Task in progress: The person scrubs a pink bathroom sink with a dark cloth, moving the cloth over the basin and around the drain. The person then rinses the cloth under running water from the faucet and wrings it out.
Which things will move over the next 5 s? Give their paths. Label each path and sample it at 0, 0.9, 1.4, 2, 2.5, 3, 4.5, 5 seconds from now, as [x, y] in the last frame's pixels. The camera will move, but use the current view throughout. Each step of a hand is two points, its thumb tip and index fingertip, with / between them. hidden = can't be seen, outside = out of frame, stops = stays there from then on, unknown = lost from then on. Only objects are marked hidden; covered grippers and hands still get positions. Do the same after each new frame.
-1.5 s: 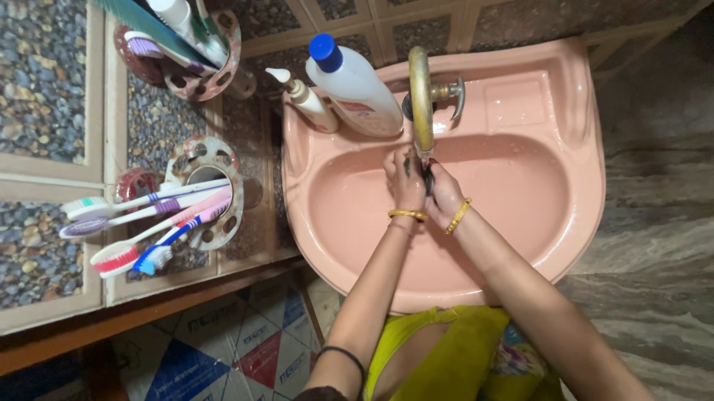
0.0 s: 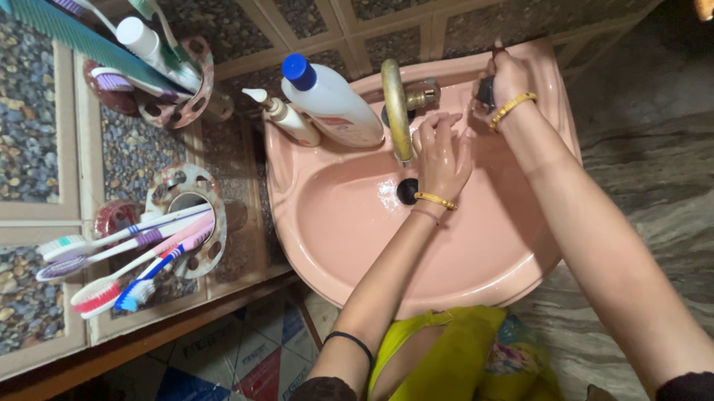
dark cleaning cloth: [485, 94] [451, 94] [488, 120] [516, 74] [484, 72] [519, 168] [420, 169] [427, 179]
left hand: [469, 136]/[460, 115] [458, 123]/[450, 99] [472, 114]/[473, 94] [512, 96]/[523, 76] [500, 89]/[501, 72] [515, 174]/[524, 167] [397, 156]/[407, 145] [401, 160]/[418, 159]
right hand: [499, 48]/[494, 72] [525, 122]/[520, 110] [525, 123]/[524, 96] [523, 117]/[539, 77] [513, 131]/[540, 78] [510, 146]/[533, 93] [426, 153]/[412, 153] [439, 103]/[437, 87]

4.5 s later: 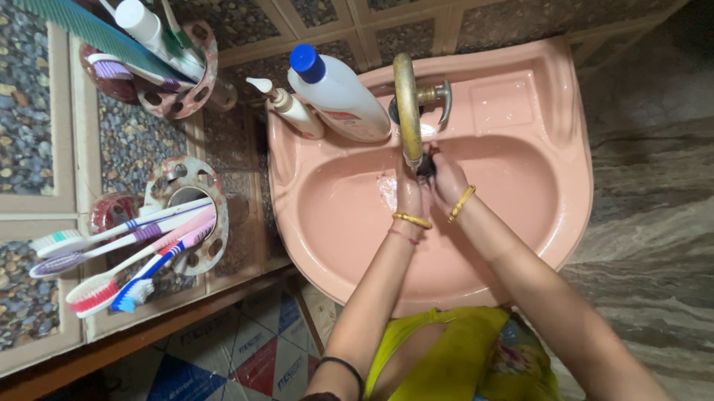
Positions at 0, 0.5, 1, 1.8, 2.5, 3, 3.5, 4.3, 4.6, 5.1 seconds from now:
dark cleaning cloth: [425, 166] [432, 176] [455, 154] [447, 117] [466, 155] [466, 184] [463, 115] [543, 120] [470, 122] [536, 105]
left hand: [403, 152]/[413, 141] [406, 156]/[423, 155] [462, 154]/[449, 143] [456, 146]/[437, 132] [456, 157]/[435, 142] [453, 155]/[459, 164] [485, 139]/[456, 122] [527, 143]/[537, 132] [466, 121]/[467, 120] [525, 127]/[533, 113]
right hand: [431, 150]/[418, 150] [449, 99]/[447, 82] [458, 133]/[436, 145] [462, 99]/[452, 102] [481, 135]/[472, 126] [472, 153]/[465, 150] [553, 113]/[570, 84] [571, 95]/[579, 72] [570, 96]/[576, 72] [577, 97]/[580, 74]

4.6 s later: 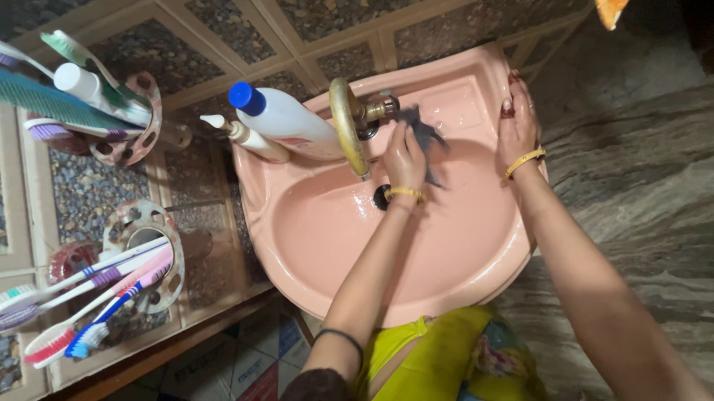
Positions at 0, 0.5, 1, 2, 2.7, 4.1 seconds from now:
dark cleaning cloth: [424, 136] [482, 113] [408, 103] [379, 202] [370, 188] [398, 152]
left hand: [419, 136]/[422, 134] [475, 135]/[481, 120] [424, 127]/[417, 118] [351, 175]/[368, 168] [364, 184]/[361, 176] [388, 174]/[363, 148]
right hand: [509, 102]/[512, 78] [514, 102]/[515, 80] [513, 103]/[510, 82] [394, 128]/[390, 116] [377, 186]/[364, 187] [396, 120]/[390, 135]

